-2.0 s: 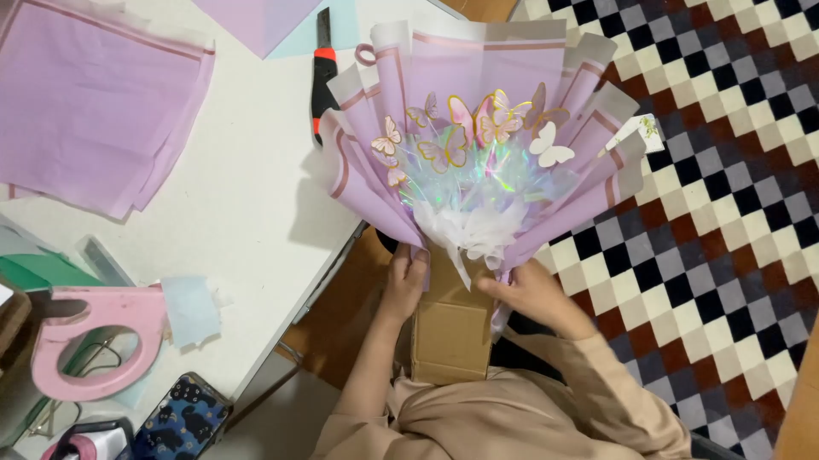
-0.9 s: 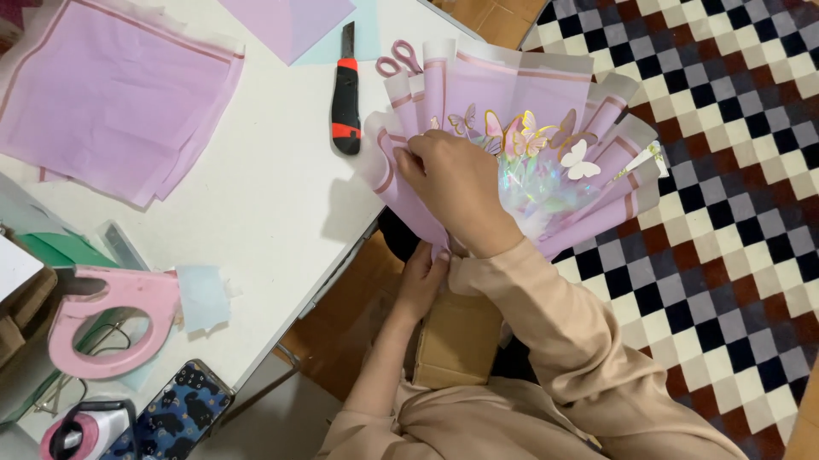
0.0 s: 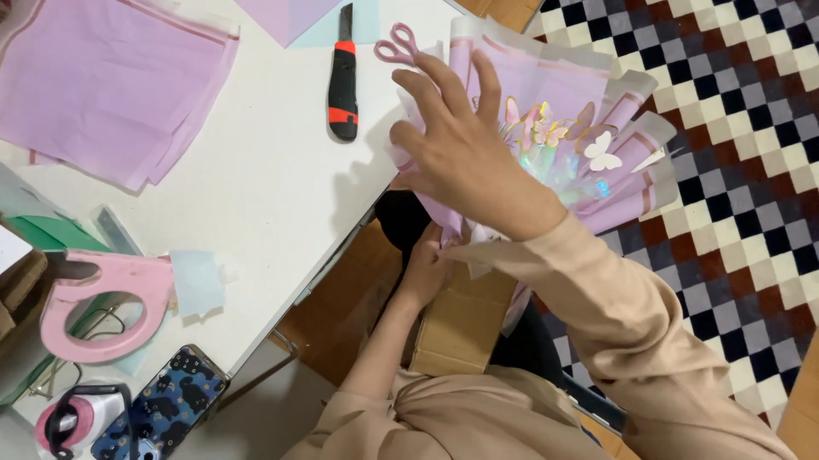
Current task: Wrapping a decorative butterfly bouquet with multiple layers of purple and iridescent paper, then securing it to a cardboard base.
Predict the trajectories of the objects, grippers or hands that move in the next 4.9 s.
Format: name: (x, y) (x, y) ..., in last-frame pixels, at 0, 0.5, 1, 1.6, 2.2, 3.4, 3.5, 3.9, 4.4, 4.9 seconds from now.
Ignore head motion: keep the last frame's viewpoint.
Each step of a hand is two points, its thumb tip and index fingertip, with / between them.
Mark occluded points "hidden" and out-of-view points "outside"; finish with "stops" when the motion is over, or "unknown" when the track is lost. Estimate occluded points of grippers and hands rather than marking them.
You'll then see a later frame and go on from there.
purple-wrapped butterfly bouquet with cardboard base: (527, 179) (448, 185) (463, 182) (465, 181) (463, 177) (475, 173) (476, 173) (478, 172) (490, 175) (538, 186)
left hand: (454, 238)/(464, 237) (401, 277)/(409, 277) (416, 257)/(432, 256) (411, 263)/(420, 241) (415, 257)/(421, 259) (418, 248)/(428, 237) (420, 246)/(430, 234) (415, 241)/(427, 225) (420, 245)/(431, 235) (485, 242)/(467, 201)
right hand: (392, 186)/(414, 142) (521, 299)/(565, 226) (448, 272)/(480, 204) (459, 259)/(502, 209) (468, 245)/(512, 207) (432, 245)/(428, 245) (434, 244)/(432, 248) (436, 242)/(429, 246) (433, 244)/(436, 239) (621, 202)/(621, 194)

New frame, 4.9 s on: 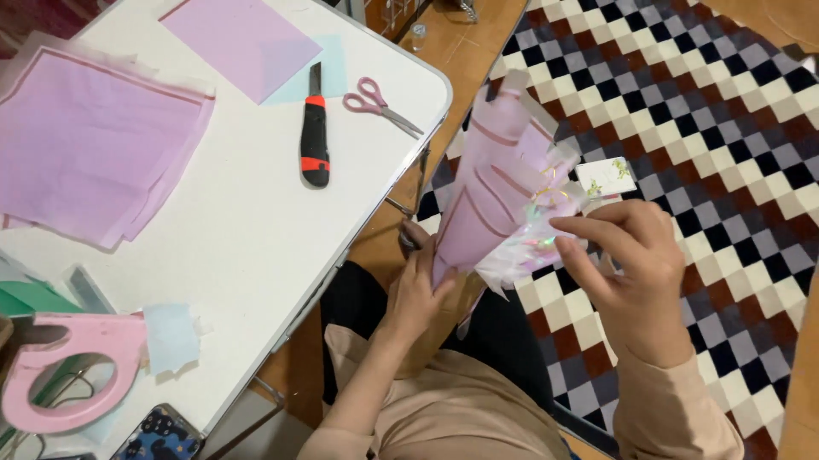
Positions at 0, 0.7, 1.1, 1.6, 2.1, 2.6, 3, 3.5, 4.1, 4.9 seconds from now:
purple-wrapped butterfly bouquet with cardboard base: (499, 217) (512, 229) (506, 228) (488, 217) (470, 207) (461, 218) (459, 215) (415, 227) (425, 245) (418, 240)
left hand: (453, 274)/(434, 235) (470, 281)/(454, 248) (466, 275)/(447, 242) (443, 258)/(431, 237) (412, 276)/(422, 273) (410, 271)/(424, 264) (410, 269)/(406, 250) (377, 305)/(379, 284) (373, 328)/(378, 297) (373, 322)/(376, 285)
right hand: (559, 231)/(559, 224) (501, 222)/(524, 225) (561, 164)/(571, 166) (541, 195)/(553, 175) (458, 287)/(479, 254) (450, 291)/(474, 257) (445, 288)/(467, 250) (425, 295)/(445, 267) (434, 332)/(448, 293) (435, 332)/(437, 298)

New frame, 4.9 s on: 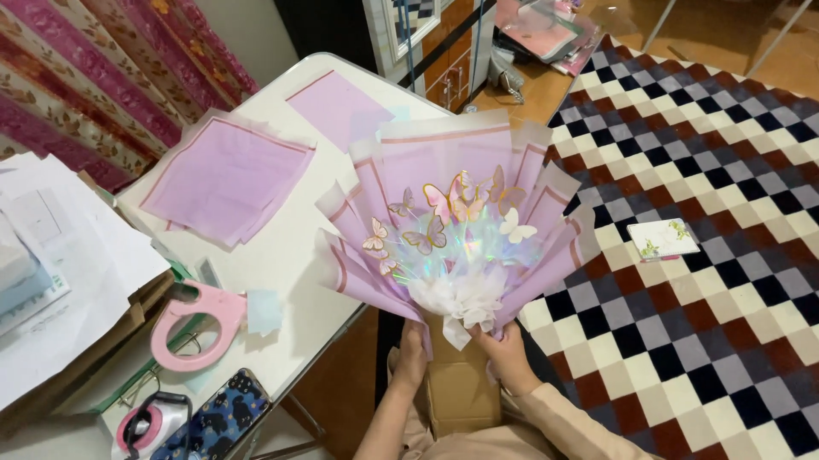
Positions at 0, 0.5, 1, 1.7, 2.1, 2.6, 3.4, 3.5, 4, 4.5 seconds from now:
purple-wrapped butterfly bouquet with cardboard base: (458, 249) (463, 247) (445, 239) (463, 229) (572, 220) (579, 250) (570, 249) (569, 250) (569, 251) (523, 195)
left hand: (416, 318)/(422, 292) (419, 320)/(404, 296) (403, 315)/(395, 280) (438, 287)/(423, 278) (557, 267)/(525, 242) (539, 306)/(515, 274) (534, 308)/(511, 271) (533, 309)/(510, 271) (532, 305)/(508, 267) (475, 241)/(467, 226)
right hand: (470, 323)/(473, 302) (478, 328)/(492, 303) (462, 325)/(472, 306) (530, 303)/(514, 266) (603, 184)/(609, 169) (607, 274)/(586, 280) (601, 264)/(566, 267) (601, 259)/(565, 261) (603, 256)/(566, 262) unknown

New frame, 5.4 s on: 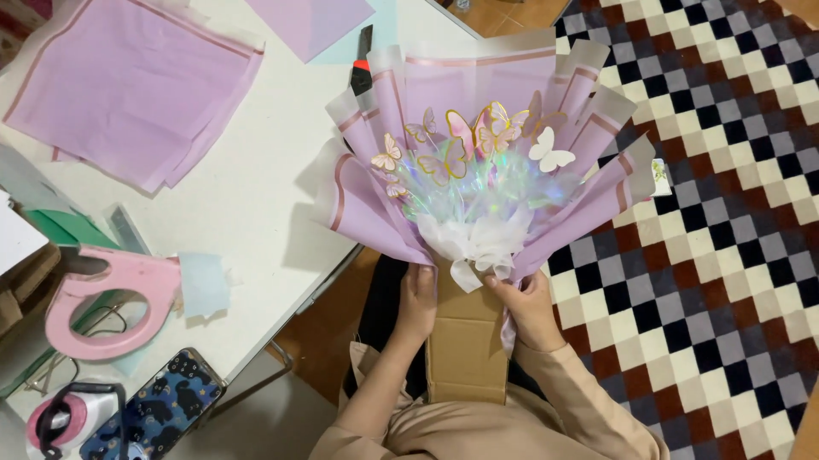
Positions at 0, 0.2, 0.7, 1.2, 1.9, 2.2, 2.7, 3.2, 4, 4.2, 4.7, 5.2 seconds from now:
purple-wrapped butterfly bouquet with cardboard base: (484, 192) (493, 191) (516, 196) (483, 212) (326, 156) (306, 162) (322, 165) (316, 164) (355, 188) (353, 185) (360, 175) (370, 173)
left hand: (427, 263)/(432, 242) (434, 262)/(439, 240) (443, 267)/(453, 243) (416, 299)/(426, 270) (300, 239)/(286, 227) (280, 243)/(270, 235) (297, 246)/(307, 237) (293, 244)/(291, 238) (353, 253)/(303, 232) (353, 252)/(302, 231) (358, 263)/(297, 231) (353, 257)/(320, 230)
right hand: (480, 284)/(499, 249) (483, 284)/(504, 252) (495, 286)/(525, 250) (476, 292)/(497, 254) (528, 188)/(524, 175) (492, 147)/(486, 136) (482, 136)/(477, 139) (480, 111)/(486, 129) (345, 261)/(351, 262) (342, 255)/(350, 260) (340, 242)/(362, 250) (336, 242)/(358, 248)

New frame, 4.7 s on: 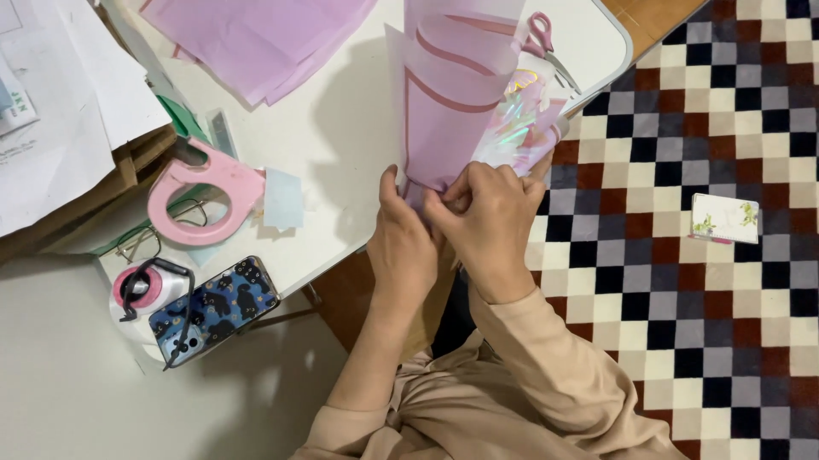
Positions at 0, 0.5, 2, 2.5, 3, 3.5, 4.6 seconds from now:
purple-wrapped butterfly bouquet with cardboard base: (467, 128) (478, 128) (466, 132) (466, 131) (464, 130) (448, 131) (463, 158)
left hand: (436, 217)/(388, 170) (433, 210)/(409, 176) (416, 205)/(396, 185) (408, 205)/(393, 186) (410, 208)/(394, 192) (401, 220)/(381, 200) (429, 244)/(400, 225)
right hand: (430, 190)/(451, 202) (430, 187)/(450, 198) (425, 194)/(425, 194) (424, 198)/(428, 199) (425, 202)/(434, 205) (436, 235)/(437, 239) (458, 254)/(466, 266)

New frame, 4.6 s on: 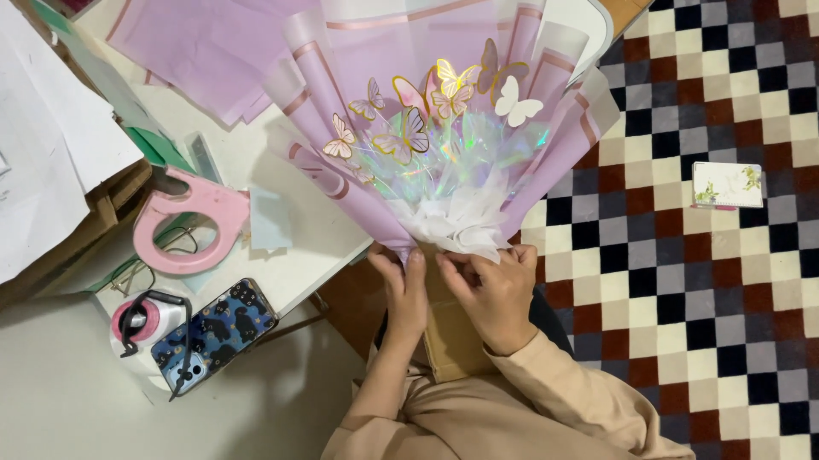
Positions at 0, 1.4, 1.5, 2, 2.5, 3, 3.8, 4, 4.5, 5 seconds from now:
purple-wrapped butterfly bouquet with cardboard base: (444, 160) (564, 178) (563, 177) (621, 146) (776, 178) (738, 230) (717, 227) (706, 223) (667, 141) (645, 162)
left hand: (418, 250)/(389, 232) (485, 261)/(458, 220) (488, 260)/(457, 219) (560, 232)/(515, 192) (659, 243)/(648, 192) (638, 271)/(652, 223) (611, 275)/(641, 227) (606, 272)/(644, 223) (574, 208)/(560, 154) (536, 209)/(532, 188)
right hand: (447, 258)/(456, 270) (517, 259)/(594, 197) (518, 260)/(594, 202) (801, 272)/outside outside (771, 248)/(758, 271) (763, 269)/(741, 281) (756, 271)/(734, 279) outside (569, 282)/(602, 233)

